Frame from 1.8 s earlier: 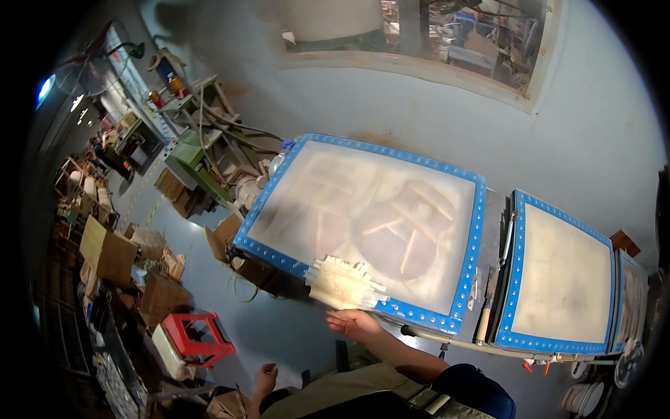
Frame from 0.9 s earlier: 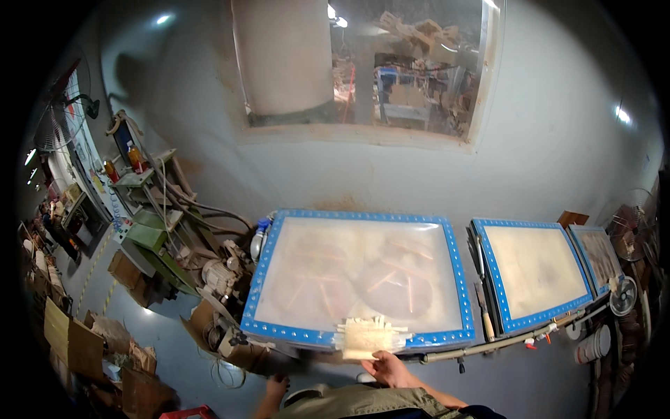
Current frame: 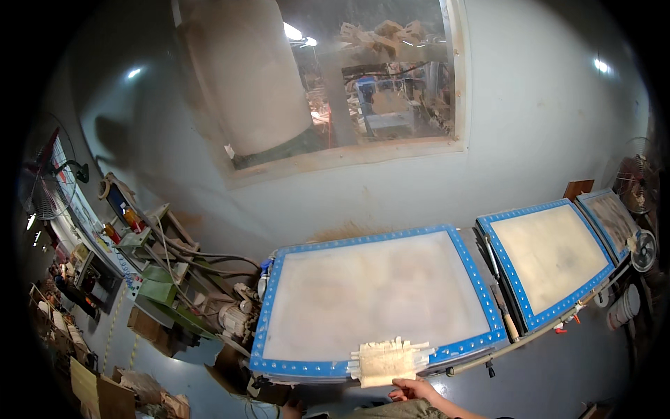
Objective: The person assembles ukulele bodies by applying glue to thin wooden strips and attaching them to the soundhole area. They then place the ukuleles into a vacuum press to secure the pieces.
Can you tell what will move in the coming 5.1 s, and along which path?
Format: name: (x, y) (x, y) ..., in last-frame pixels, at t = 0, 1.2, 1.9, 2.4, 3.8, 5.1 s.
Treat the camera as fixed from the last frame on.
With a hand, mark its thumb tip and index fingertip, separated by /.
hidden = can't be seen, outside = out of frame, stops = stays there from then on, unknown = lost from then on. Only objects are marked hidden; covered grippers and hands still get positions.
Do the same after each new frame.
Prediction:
blue-framed vacuum press lid: (372, 301) (359, 251) (363, 223) stops
braced wooden ukulele soundboard: hidden (326, 323) (300, 412) outside hidden hidden
braced wooden ukulele soundboard: (409, 299) (409, 299) (387, 313) outside hidden hidden
left hand: (299, 398)/(298, 397) (331, 314)/(332, 311) (288, 412)/(286, 406) outside unknown
right hand: (396, 382)/(391, 381) (406, 263)/(418, 286) (395, 299)/(393, 296) outside unknown

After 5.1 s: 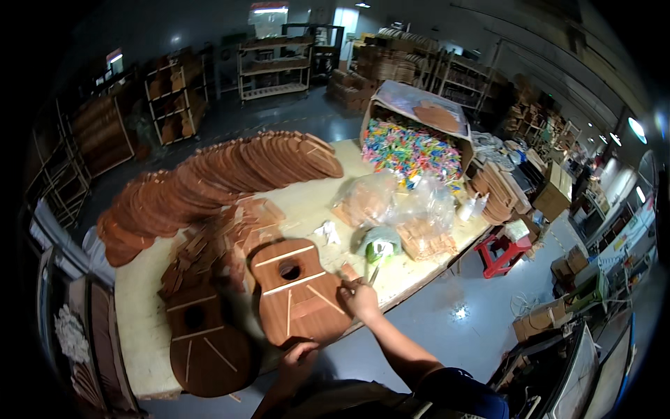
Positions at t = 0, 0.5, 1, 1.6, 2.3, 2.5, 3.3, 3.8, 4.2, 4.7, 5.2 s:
blue-framed vacuum press lid: hidden hidden hidden hidden hidden hidden hidden hidden hidden (605, 379) (578, 386)
braced wooden ukulele soundboard: (299, 294) (296, 287) (165, 331) (170, 338) (186, 310) (347, 293) (546, 292) (590, 340) (584, 368) (609, 351) hidden
braced wooden ukulele soundboard: (206, 344) (206, 344) (206, 344) (217, 338) (287, 327) (434, 324) (561, 349) (567, 414) (569, 407) (614, 361) hidden
left hand: (316, 354)/(316, 347) (315, 359)/(316, 356) (202, 386)/(201, 377) (201, 388)/(201, 385) (202, 377)/(203, 361) (318, 360)/(324, 341) (527, 304)/(525, 303) (578, 334)/(579, 334) (579, 359)/(580, 358) (600, 346)/(611, 339) (574, 378)/(576, 383)
right hand: (344, 290)/(346, 284) (342, 289)/(344, 275) (252, 338)/(250, 327) (248, 329)/(254, 323) (333, 356)/(346, 325) (449, 361)/(465, 339) (555, 376)/(559, 379) outside outside (615, 366)/(622, 364) (567, 367)/(573, 369)

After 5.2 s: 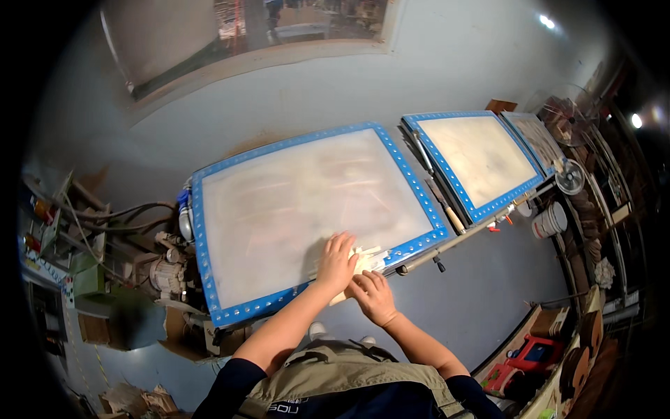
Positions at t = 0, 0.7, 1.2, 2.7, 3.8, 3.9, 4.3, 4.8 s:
blue-framed vacuum press lid: (309, 213) (349, 209) (349, 209) hidden hidden hidden hidden hidden
bunch of thin wooden strips: hidden hidden hidden hidden hidden hidden outside (576, 416)
black valve lever: (440, 265) (429, 270) (424, 268) hidden hidden hidden hidden hidden
left hand: (355, 257)/(353, 239) (335, 258)/(330, 238) (336, 256)/(328, 237) (549, 296)/(551, 297) (571, 372)/(571, 375) stops
right hand: (360, 294)/(355, 280) (415, 283)/(436, 275) (393, 325)/(402, 321) (542, 397)/(543, 397) outside outside outside outside/(575, 416)

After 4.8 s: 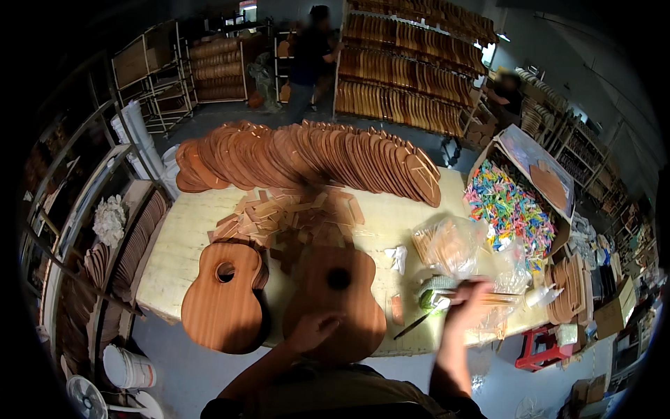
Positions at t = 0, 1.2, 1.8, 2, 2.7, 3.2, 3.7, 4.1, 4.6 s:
bunch of thin wooden strips: (484, 299) (335, 308) (333, 311) (335, 310) (337, 312) (340, 317) (343, 326) (342, 325) (348, 324)
left hand: (336, 324)/(343, 315) (332, 330)/(334, 327) stops
right hand: (487, 282)/(470, 285) (357, 327)/(357, 324) (361, 323)/(360, 318) (361, 327)/(356, 321) (361, 321)/(359, 315) (356, 312)/(357, 307) (355, 303)/(356, 297) (359, 323)/(356, 316) (363, 316)/(367, 312)

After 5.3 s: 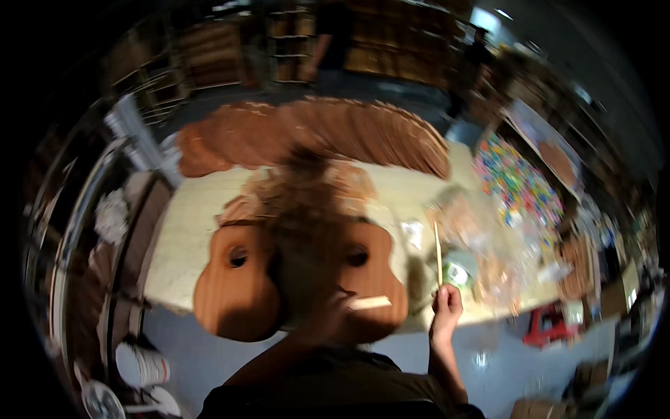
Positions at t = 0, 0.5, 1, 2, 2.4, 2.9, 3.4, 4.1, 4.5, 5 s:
bunch of thin wooden strips: (363, 304) (359, 302) (363, 304) (360, 302) (345, 291) (342, 291) (345, 290) (382, 297) (384, 296) (377, 274)
thin wooden strip: (439, 260) (500, 304) (513, 272) hidden hidden hidden hidden hidden hidden hidden
glue brush: (433, 296) (433, 296) (433, 296) (433, 296) (437, 300) (468, 285) (466, 286) (432, 272) (434, 271) (394, 299)
left hand: (347, 309)/(352, 301) (343, 309)/(349, 301) (351, 309)/(356, 303) (345, 308)/(346, 302) (341, 295)/(341, 289) (338, 293)/(339, 287) (339, 292)/(341, 286) (375, 291)/(384, 299) (375, 290)/(385, 297) (364, 271)/(379, 275)
right hand: (441, 290)/(437, 290) (483, 330)/(483, 328) (515, 295)/(516, 291) (449, 300)/(450, 300) (425, 299)/(427, 301) (467, 295)/(469, 291) (466, 290)/(465, 288) (435, 292)/(439, 280) (434, 291)/(440, 280) (404, 316)/(406, 304)

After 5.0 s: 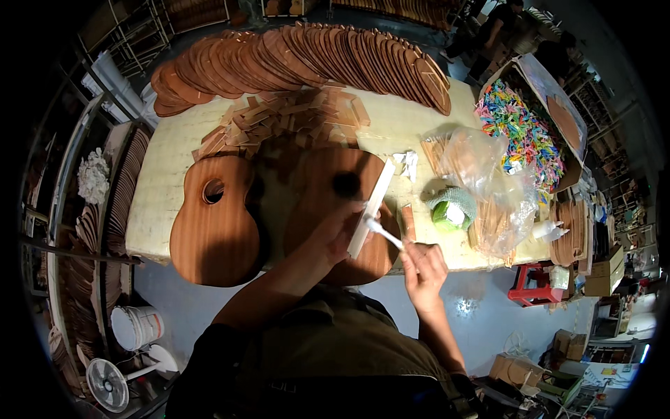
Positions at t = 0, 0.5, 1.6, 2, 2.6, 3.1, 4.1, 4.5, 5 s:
bunch of thin wooden strips: (372, 207) (366, 206) (351, 223) (338, 215) (320, 186) (321, 186) (307, 214) (308, 215) (298, 213)
thin wooden strip: hidden hidden hidden (347, 203) (342, 167) stops
glue brush: (390, 238) (375, 271) (433, 231) stops
left hand: (357, 203)/(373, 209) (355, 201)/(369, 208) (348, 229)/(356, 213) (337, 221)/(341, 208) (322, 189)/(316, 180) (322, 188)/(314, 174) (309, 219)/(300, 201) (311, 220)/(302, 198) (300, 220)/(301, 208)
right hand: (400, 258)/(403, 245) (397, 272)/(396, 261) (390, 231)/(388, 228) (371, 221)/(372, 218) (372, 171)/(371, 162) (378, 188)/(388, 170) (373, 213)/(366, 200) (380, 220)/(389, 202) (374, 220)/(381, 200)

